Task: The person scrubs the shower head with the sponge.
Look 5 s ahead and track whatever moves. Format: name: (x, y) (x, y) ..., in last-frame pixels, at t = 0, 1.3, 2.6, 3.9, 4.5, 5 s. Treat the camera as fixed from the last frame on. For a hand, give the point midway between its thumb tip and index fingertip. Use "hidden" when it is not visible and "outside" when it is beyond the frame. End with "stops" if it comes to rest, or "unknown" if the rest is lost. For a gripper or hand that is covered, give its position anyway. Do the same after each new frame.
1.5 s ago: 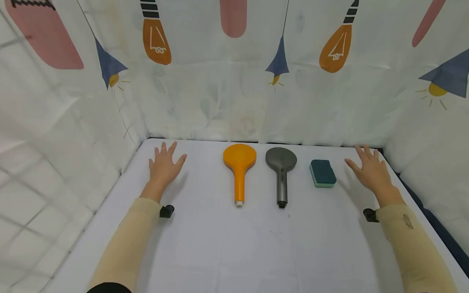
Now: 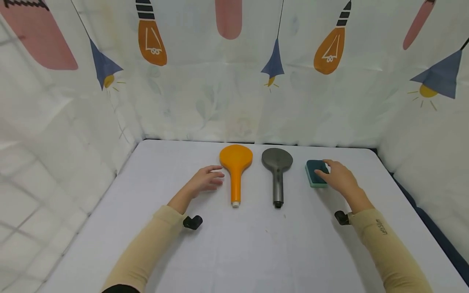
green sponge: (317, 173) (313, 170) (310, 159) (261, 152) (241, 167) (257, 149)
left hand: (214, 171) (225, 179) (221, 180) (218, 183) (220, 178) (225, 189)
right hand: (315, 167) (305, 168) (302, 160) (252, 155) (233, 174) (248, 154)

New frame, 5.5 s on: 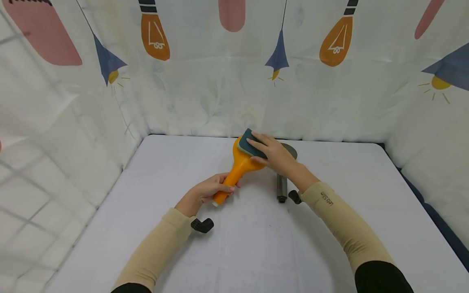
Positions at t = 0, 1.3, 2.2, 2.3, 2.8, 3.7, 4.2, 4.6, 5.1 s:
green sponge: (252, 145) (264, 138) (264, 138) (256, 143) (256, 143) (269, 139) (250, 152) (274, 135) (258, 142)
left hand: (230, 186) (229, 178) (226, 178) (226, 178) (225, 176) (227, 175) (230, 175) (233, 181) (227, 180)
right hand: (242, 151) (254, 142) (255, 143) (248, 149) (247, 151) (261, 144) (244, 161) (264, 140) (252, 151)

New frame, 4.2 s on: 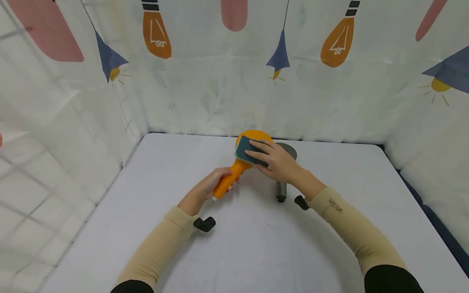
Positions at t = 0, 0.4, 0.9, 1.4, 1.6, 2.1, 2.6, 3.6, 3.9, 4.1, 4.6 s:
orange shower head: (241, 164) (249, 159) (244, 159) (237, 165) (241, 160) (241, 160) (242, 159) (237, 155) stops
green sponge: (251, 151) (274, 135) (258, 142) (246, 153) (254, 142) (251, 142) (264, 133) (254, 153) (259, 144) (264, 140) (256, 145)
left hand: (230, 174) (233, 180) (227, 179) (224, 180) (224, 181) (224, 180) (223, 183) (223, 175) (222, 174) (223, 174) (225, 171)
right hand: (244, 160) (265, 140) (252, 150) (239, 161) (246, 151) (242, 150) (254, 137) (248, 161) (253, 153) (256, 147) (249, 156)

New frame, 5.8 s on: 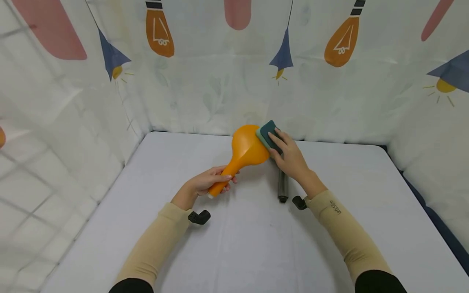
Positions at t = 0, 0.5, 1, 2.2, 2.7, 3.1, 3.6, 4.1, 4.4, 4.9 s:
orange shower head: (243, 154) (241, 157) (237, 164) (243, 158) (240, 158) (243, 155) (245, 154) (238, 165) (245, 157) (244, 163)
green sponge: (270, 137) (258, 148) (250, 154) (263, 150) (256, 155) (276, 142) (275, 140) (247, 154) (262, 136) (245, 144)
right hand: (261, 144) (252, 158) (247, 161) (259, 159) (252, 165) (269, 149) (267, 147) (240, 164) (254, 142) (236, 152)

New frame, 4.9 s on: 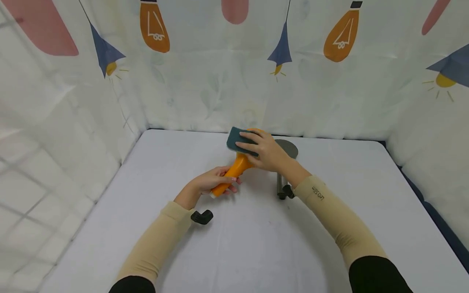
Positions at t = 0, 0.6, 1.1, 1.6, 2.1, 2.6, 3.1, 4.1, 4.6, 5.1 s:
orange shower head: (243, 160) (242, 159) (243, 156) (246, 158) (246, 159) (242, 156) (244, 156) (245, 157) (246, 155) (237, 146)
green sponge: (243, 142) (243, 136) (249, 136) (254, 128) (249, 132) (261, 124) (249, 123) (252, 125) (269, 123) (272, 128)
left hand: (230, 178) (229, 178) (229, 177) (229, 179) (230, 180) (222, 179) (222, 178) (223, 178) (223, 178) (220, 168)
right hand: (234, 149) (237, 143) (242, 145) (245, 134) (243, 138) (257, 122) (246, 123) (245, 127) (270, 119) (273, 127)

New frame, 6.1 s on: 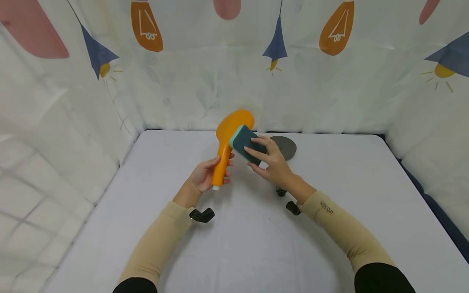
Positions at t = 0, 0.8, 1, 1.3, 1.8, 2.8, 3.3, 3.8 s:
orange shower head: (228, 140) (230, 142) (233, 142) (230, 141) (235, 144) (231, 142) (234, 144) (238, 145)
green sponge: (248, 145) (254, 143) (264, 130) (260, 132) (266, 123) (263, 133) (265, 137) (269, 139)
left hand: (219, 157) (219, 162) (221, 167) (219, 163) (222, 168) (222, 167) (224, 168) (229, 168)
right hand: (241, 156) (248, 150) (257, 135) (253, 135) (262, 123) (262, 130) (261, 137) (262, 142)

